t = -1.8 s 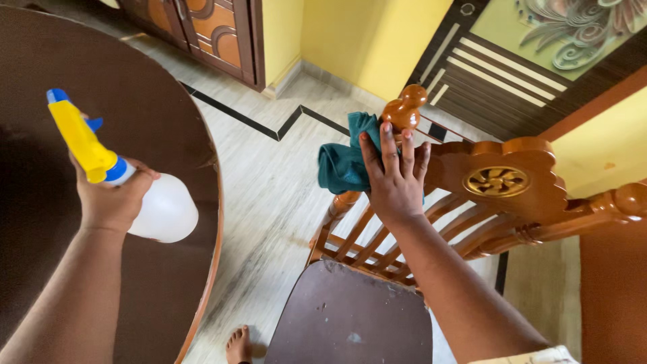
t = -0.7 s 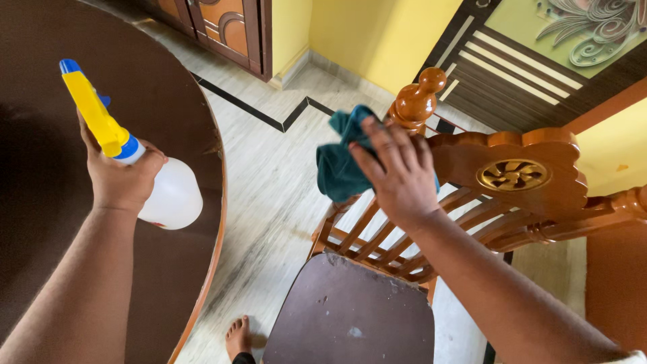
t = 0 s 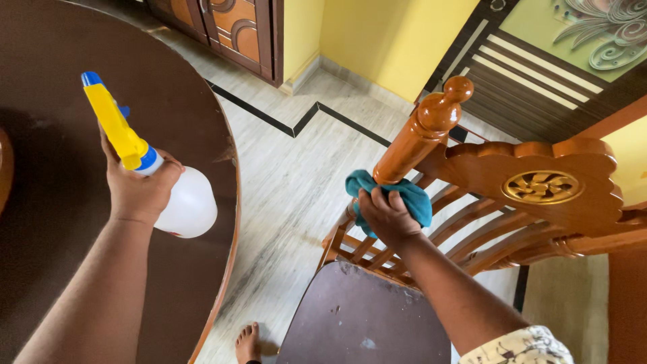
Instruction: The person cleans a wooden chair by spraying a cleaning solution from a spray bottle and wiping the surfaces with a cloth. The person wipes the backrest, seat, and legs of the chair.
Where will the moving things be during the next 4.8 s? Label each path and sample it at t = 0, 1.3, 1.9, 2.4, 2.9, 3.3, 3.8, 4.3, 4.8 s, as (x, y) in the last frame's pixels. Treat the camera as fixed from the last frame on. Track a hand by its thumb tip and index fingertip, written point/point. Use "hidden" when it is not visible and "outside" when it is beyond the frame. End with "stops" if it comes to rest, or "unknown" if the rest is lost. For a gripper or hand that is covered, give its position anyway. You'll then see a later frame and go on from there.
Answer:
white spray bottle with yellow and blue trigger: (165, 179) (159, 188) (156, 213) (155, 212) (148, 209) (135, 209) (144, 232) (269, 267) (275, 296)
teal cloth: (392, 200) (376, 210) (358, 234) (330, 244) (330, 272) (440, 313) (496, 260) (568, 238) (536, 332)
left hand: (171, 166)/(112, 121) (166, 178)/(170, 177) (160, 204)/(153, 191) (158, 207)/(154, 206) (144, 202)/(143, 197) (129, 199)/(132, 212) (149, 228)/(111, 175) (283, 263)/(272, 210) (289, 307)/(287, 227)
right hand: (372, 212)/(363, 194) (353, 222)/(348, 204) (337, 239)/(337, 230) (335, 248)/(321, 227) (330, 284)/(320, 272) (448, 321)/(451, 298) (510, 268)/(529, 262) (588, 245)/(632, 218) (550, 341)/(580, 317)

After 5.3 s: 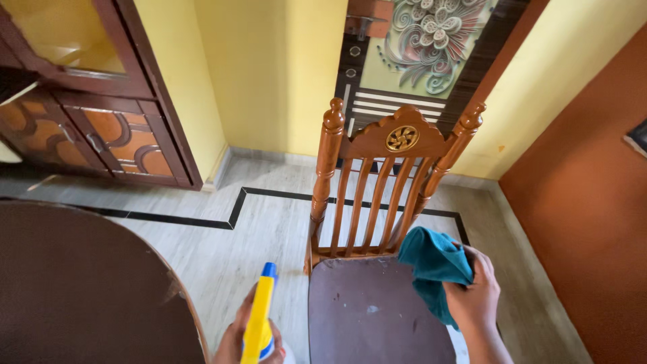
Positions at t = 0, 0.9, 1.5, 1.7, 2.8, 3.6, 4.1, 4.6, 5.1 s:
white spray bottle with yellow and blue trigger: (261, 339) (294, 265) (298, 254) (294, 253) (275, 211) (266, 258) (260, 286) (289, 310) (308, 319)
teal cloth: (435, 268) (444, 157) (419, 141) (402, 133) (278, 109) (279, 142) (323, 179) (366, 181) (377, 192)
carved wooden chair with dark seat: (372, 224) (372, 224) (358, 202) (345, 196) (308, 173) (330, 185) (346, 209) (368, 227) (371, 233)
left hand: (282, 337)/(268, 272) (309, 269)/(283, 225) (313, 255)/(293, 224) (310, 249)/(294, 223) (291, 211)/(280, 201) (285, 258)/(279, 254) (280, 285)/(244, 254) (304, 316)/(284, 259) (326, 327)/(310, 262)
right hand: (447, 268)/(457, 244) (449, 152)/(473, 122) (422, 133)/(436, 115) (402, 126)/(420, 103) (279, 117)/(274, 90) (276, 154)/(276, 137) (327, 195)/(317, 174) (351, 197)/(377, 176) (370, 207)/(387, 185)

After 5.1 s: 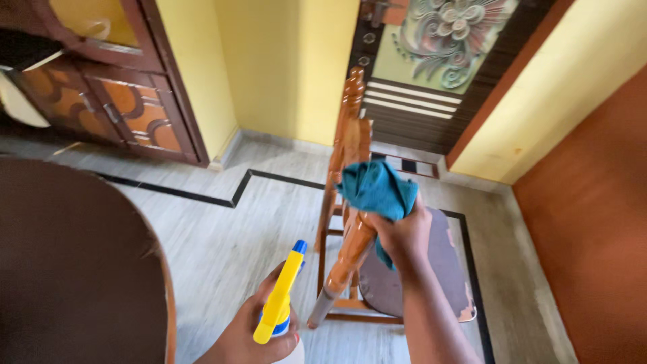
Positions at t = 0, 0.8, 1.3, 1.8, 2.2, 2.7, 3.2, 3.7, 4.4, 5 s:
white spray bottle with yellow and blue trigger: (279, 324) (355, 350) outside outside outside outside outside outside (459, 343) (462, 319)
teal cloth: (378, 194) outside outside outside outside outside outside outside (594, 348) (593, 354)
carved wooden chair with dark seat: (369, 238) (430, 309) (483, 331) stops
left hand: (296, 337)/(293, 261) (382, 360)/(382, 290) outside/(451, 326) outside/(478, 324) outside/(481, 326) outside/(482, 329) outside/(488, 336) outside/(479, 325) (465, 343)/(515, 299) (489, 317)/(522, 269)
right hand: (368, 210)/(391, 188) outside/(636, 349) outside outside outside outside outside outside (592, 359)/(635, 360) (576, 348)/outside

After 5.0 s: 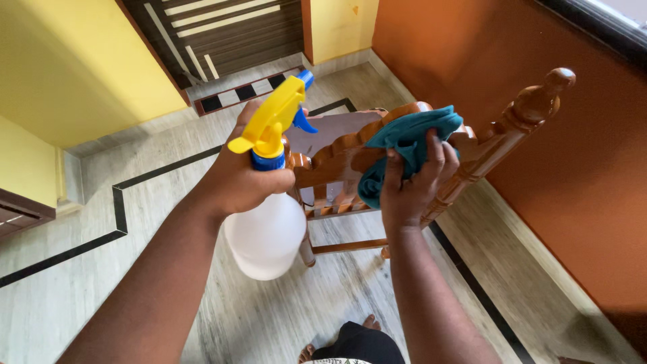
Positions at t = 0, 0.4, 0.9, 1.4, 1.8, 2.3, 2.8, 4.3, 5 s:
white spray bottle with yellow and blue trigger: (267, 197) (256, 197) (255, 199) (251, 196) (250, 193) (250, 194) (251, 197) (235, 211) (237, 209)
teal cloth: (404, 147) (389, 162) (350, 191) (393, 155) (423, 165) (436, 179) (366, 184) (342, 173) (356, 155)
left hand: (288, 178)/(293, 113) (282, 176)/(294, 128) (281, 173)/(295, 111) (275, 172)/(286, 108) (272, 172)/(281, 110) (272, 172)/(283, 110) (273, 172)/(283, 116) (268, 176)/(274, 112) (267, 177)/(279, 115)
right hand: (394, 151)/(432, 133) (364, 170)/(390, 148) (312, 206)/(310, 185) (399, 162)/(410, 134) (430, 162)/(450, 143) (445, 173)/(478, 157) (369, 185)/(393, 166) (328, 187)/(301, 163) (338, 172)/(331, 141)

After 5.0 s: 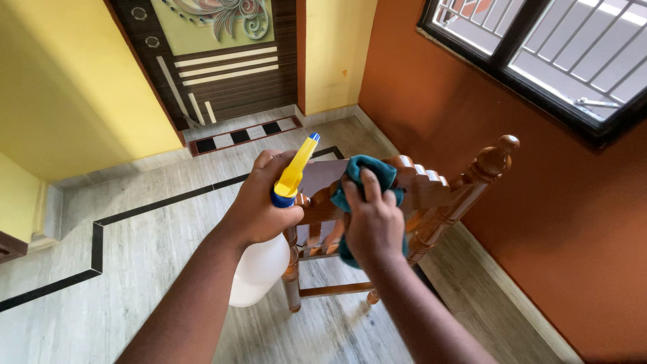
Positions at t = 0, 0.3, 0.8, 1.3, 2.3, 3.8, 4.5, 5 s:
white spray bottle with yellow and blue trigger: (268, 238) (269, 240) (266, 242) (265, 243) (263, 239) (255, 241) (255, 241) (358, 270)
teal cloth: (366, 194) (322, 213) (327, 213) (360, 204) (418, 212) (431, 239) (426, 217) (483, 223)
carved wooden chair with dark seat: (349, 227) (356, 229) (355, 230) (354, 232) (363, 221) (359, 229) (360, 227) (377, 225)
left hand: (295, 210)/(308, 159) (298, 211)/(304, 157) (295, 211)/(301, 159) (295, 211)/(301, 161) (277, 212)/(277, 163) (273, 213)/(266, 164) (270, 211)/(260, 162) (375, 260)/(368, 204)
right hand: (350, 208)/(345, 181) (309, 233)/(308, 199) (318, 234)/(301, 194) (370, 211)/(353, 180) (426, 215)/(426, 182) (431, 230)/(441, 203) (425, 218)/(432, 189) (501, 223)/(514, 200)

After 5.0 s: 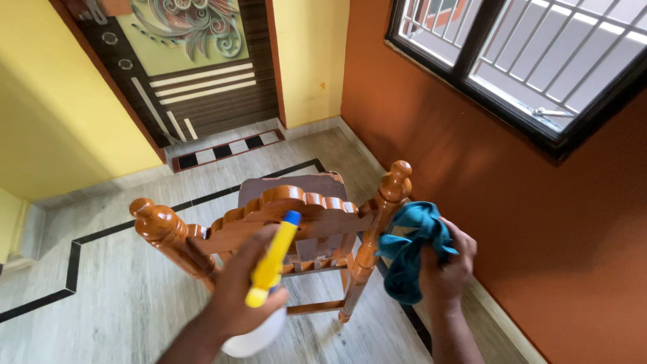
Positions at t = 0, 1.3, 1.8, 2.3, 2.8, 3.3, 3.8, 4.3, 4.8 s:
white spray bottle with yellow and blue trigger: (260, 301) (318, 246) (316, 235) (317, 237) (314, 238) (313, 238) (315, 240) stops
teal cloth: (412, 245) (393, 172) (384, 190) (435, 216) (410, 189) (407, 199) hidden hidden hidden
left hand: (283, 290)/(276, 230) (341, 208)/(336, 181) (328, 179)/(320, 161) (329, 190)/(321, 167) stops
right hand: (431, 245)/(441, 221) (380, 193)/(380, 173) (383, 220)/(374, 198) (435, 221)/(455, 214) (413, 149)/(395, 162) (412, 183)/(420, 185) (385, 239)/(398, 219) (415, 248)/(441, 213) (429, 248)/(460, 195)

